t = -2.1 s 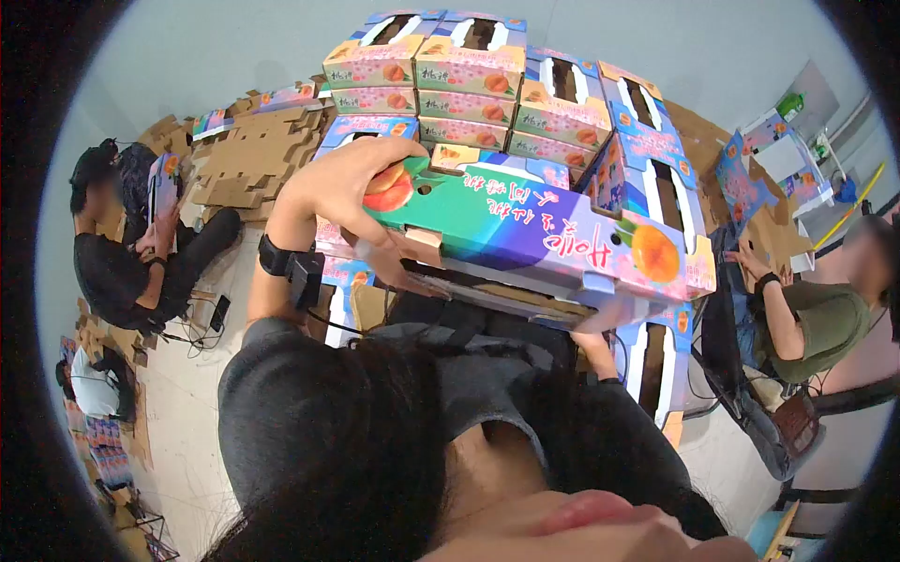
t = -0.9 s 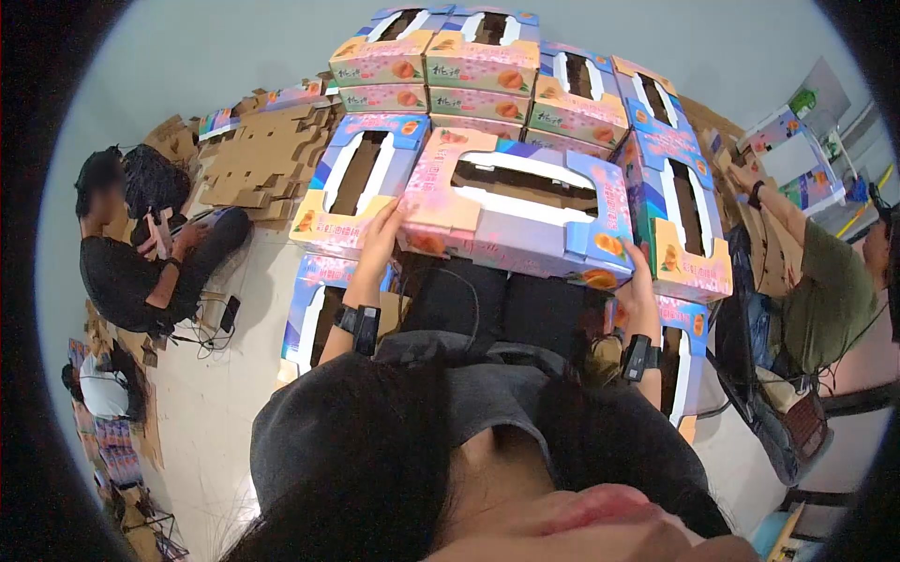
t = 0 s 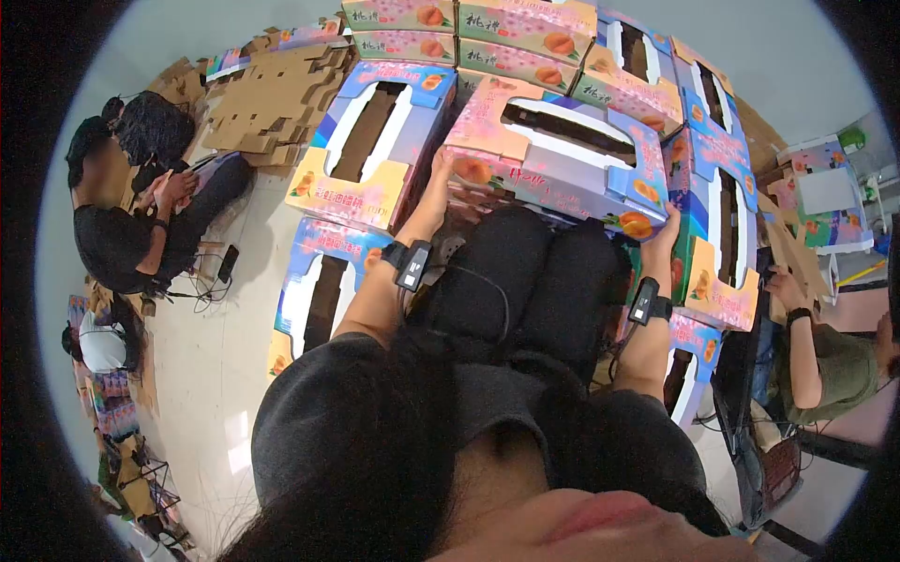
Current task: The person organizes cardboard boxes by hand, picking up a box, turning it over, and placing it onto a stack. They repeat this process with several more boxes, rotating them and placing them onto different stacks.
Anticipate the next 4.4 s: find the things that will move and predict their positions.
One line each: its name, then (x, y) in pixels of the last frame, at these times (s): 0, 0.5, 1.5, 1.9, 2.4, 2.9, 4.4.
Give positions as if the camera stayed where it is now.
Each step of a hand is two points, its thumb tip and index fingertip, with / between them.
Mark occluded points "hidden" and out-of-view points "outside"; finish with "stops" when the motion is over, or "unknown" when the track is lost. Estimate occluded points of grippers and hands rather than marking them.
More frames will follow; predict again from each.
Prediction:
left hand: (449, 153)/(450, 141) (454, 163)/(446, 160) (455, 166)/(429, 169) (549, 254)/(522, 201) (475, 234)/(491, 210) (473, 244)/(492, 227) (485, 219)/(543, 235)
right hand: (668, 203)/(656, 194) (636, 212)/(623, 206) (632, 210)/(639, 206) (555, 213)/(569, 175) (492, 257)/(496, 215) (495, 252)/(497, 208) (530, 78)/(536, 36)

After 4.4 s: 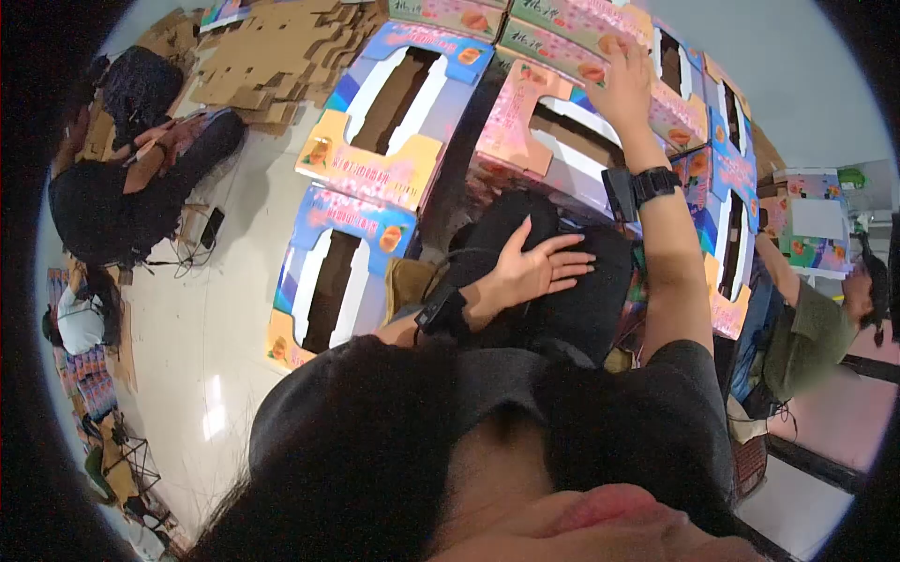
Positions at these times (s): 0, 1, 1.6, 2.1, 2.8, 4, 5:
colorful peach cardboard box: (584, 25) outside (683, 100) (656, 191) (622, 204) (679, 240) (675, 234)
left hand: (529, 216)/(582, 239) (553, 218)/(595, 244) (538, 198)/(563, 186) (562, 266)/(536, 200) (498, 286)/(497, 226) (535, 337)/(522, 192) (611, 333)/(582, 244)
right hand: (588, 79)/(606, 41) (574, 35)/outside (644, 202)/(667, 158) (614, 289)/(620, 270) (624, 313)/(694, 285) (632, 324)/(644, 280) (706, 324)/(697, 291)

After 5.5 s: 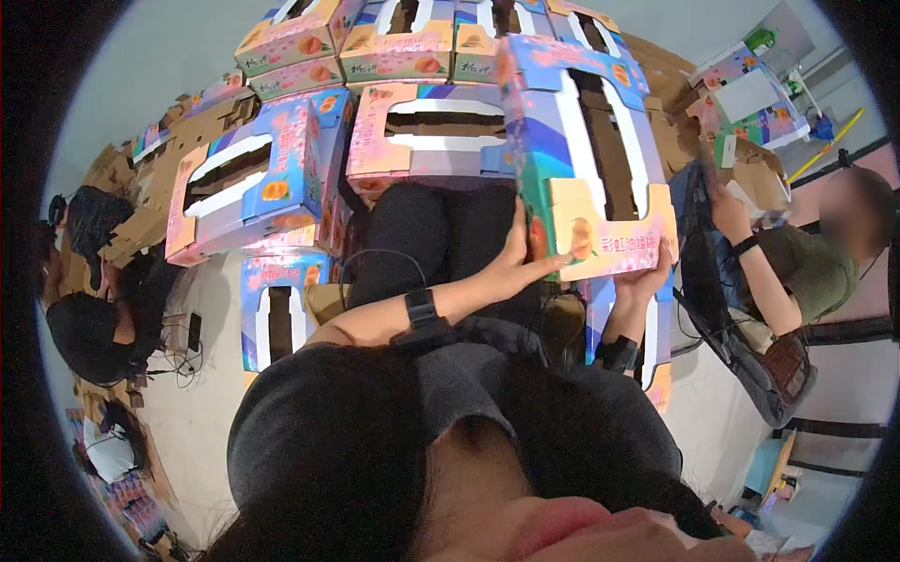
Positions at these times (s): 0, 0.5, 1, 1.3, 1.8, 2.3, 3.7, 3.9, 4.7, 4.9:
colorful peach cardboard box: (588, 152) (621, 164) (625, 158) stops
colorful peach cardboard box: (246, 180) (246, 180) (246, 180) (246, 180) (246, 180) (246, 180) (242, 186) (239, 186) (236, 214) (235, 195)
left hand: (561, 260)/(522, 195) (584, 275)/(564, 208) (593, 279)/(581, 217) (596, 281)/(584, 218) (595, 274)/(581, 215) (515, 187)/(508, 155) (192, 227)/(201, 222) (191, 232)/(198, 222) (165, 298)/(168, 258) (154, 299)/(161, 242)
right hand: (666, 241)/(653, 221) (686, 232)/(669, 218) (691, 226)/(675, 215) (691, 223)/(680, 214) (683, 221)/(671, 214) (570, 182)/(602, 155) (409, 73)/(414, 58) (326, 181)/(329, 160) (385, 106)/(384, 81) (431, 173)/(427, 103)

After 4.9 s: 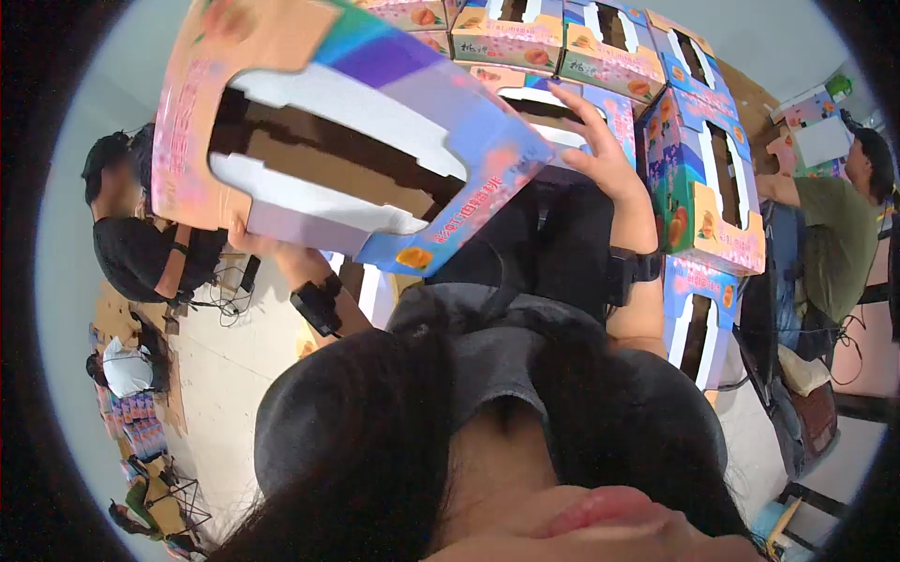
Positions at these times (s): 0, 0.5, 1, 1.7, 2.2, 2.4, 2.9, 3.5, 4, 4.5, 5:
colorful peach cardboard box: (337, 140) (425, 128) (383, 131) (522, 164) (735, 328) (735, 369) (714, 395) (794, 402) (807, 351) (785, 322) (716, 383)
left hand: (230, 223)/(248, 170) (295, 192)/(306, 138) (277, 205)/(301, 154) (403, 140)/(431, 126) (694, 244)/(709, 257) (715, 336)/(719, 342) (678, 345)/(680, 345) (752, 318)/(832, 265) (698, 340)/(758, 240) (727, 375)/(710, 315) (681, 392)/(662, 359)
right hand: (557, 154)/(557, 89) (551, 187)/(565, 100) (528, 225)/(544, 136) (730, 373)/(755, 348) (789, 499)/(800, 460) (768, 481)/(769, 461) (738, 483)/(737, 470) unknown

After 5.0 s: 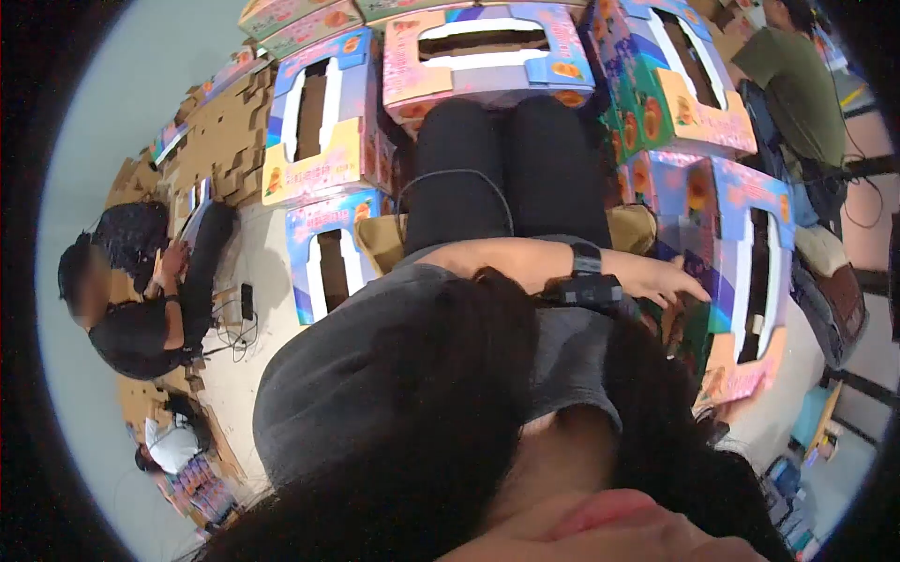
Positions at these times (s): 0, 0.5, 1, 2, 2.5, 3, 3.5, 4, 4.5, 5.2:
colorful peach cardboard box: (738, 278) (718, 263) (716, 260) (716, 258) (716, 257) (717, 260) (715, 254) (716, 257) (730, 220) (688, 74)
left hand: (706, 299)/(676, 264) (670, 312)/(657, 260) (640, 346)/(663, 313) (653, 357)/(659, 350) (658, 360)/(665, 355) (658, 354)/(667, 352) (672, 356)/(667, 360) (670, 358)/(660, 350) (665, 353)/(656, 349) (626, 323)/(634, 334)
right hand: (771, 381)/(744, 363) (770, 347)/(761, 330) (771, 341)/(759, 324) (766, 342)/(759, 324) (766, 341)/(758, 325) (765, 343)/(755, 328) (767, 342)/(754, 340) (751, 327)/(758, 355) (769, 299)/(762, 306) (740, 120)/(745, 142)

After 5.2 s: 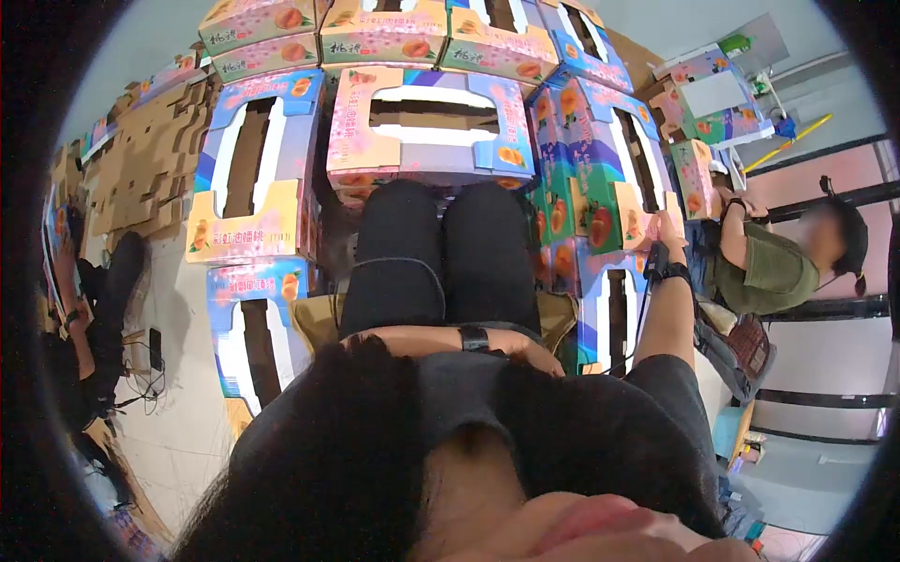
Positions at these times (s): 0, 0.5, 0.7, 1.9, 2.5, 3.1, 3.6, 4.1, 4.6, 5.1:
left hand: (551, 393)/(557, 401) (547, 390)/(558, 396) (569, 370)/(577, 367) (335, 323)/(324, 324) (382, 273)/(353, 273) (333, 292)/(320, 264) (185, 260)/(168, 273) (199, 242)/(205, 246) (183, 238)/(192, 235) (195, 235)/(200, 234)
right hand: (661, 208)/(661, 225) (647, 187)/(665, 214) (653, 194)/(683, 218) (454, 166)/(471, 123) (408, 169)/(403, 147) (333, 195)/(338, 176) (297, 214)/(314, 214) (290, 230)/(300, 222) (290, 227)/(300, 215) (287, 236)/(299, 215)

